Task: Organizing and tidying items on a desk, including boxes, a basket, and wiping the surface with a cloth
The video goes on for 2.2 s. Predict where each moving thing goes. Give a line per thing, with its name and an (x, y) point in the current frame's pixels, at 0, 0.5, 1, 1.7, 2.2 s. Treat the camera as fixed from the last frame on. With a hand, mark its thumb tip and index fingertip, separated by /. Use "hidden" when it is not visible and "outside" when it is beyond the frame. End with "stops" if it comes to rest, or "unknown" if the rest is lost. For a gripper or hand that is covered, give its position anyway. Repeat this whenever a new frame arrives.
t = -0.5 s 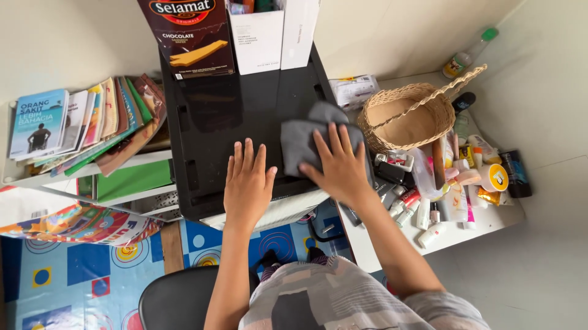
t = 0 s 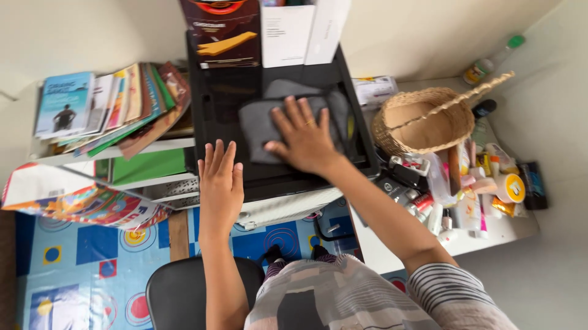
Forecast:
gray cleaning cloth: (294, 124) (215, 120) (246, 99) (301, 139) (312, 146)
left hand: (239, 164)/(233, 142) (209, 162)/(184, 140) (211, 163)/(189, 133) (280, 172)/(256, 150) (314, 183)/(282, 157)
right hand: (267, 147)/(275, 112) (185, 149)/(178, 118) (224, 114)/(228, 80) (282, 165)/(279, 131) (295, 170)/(285, 145)

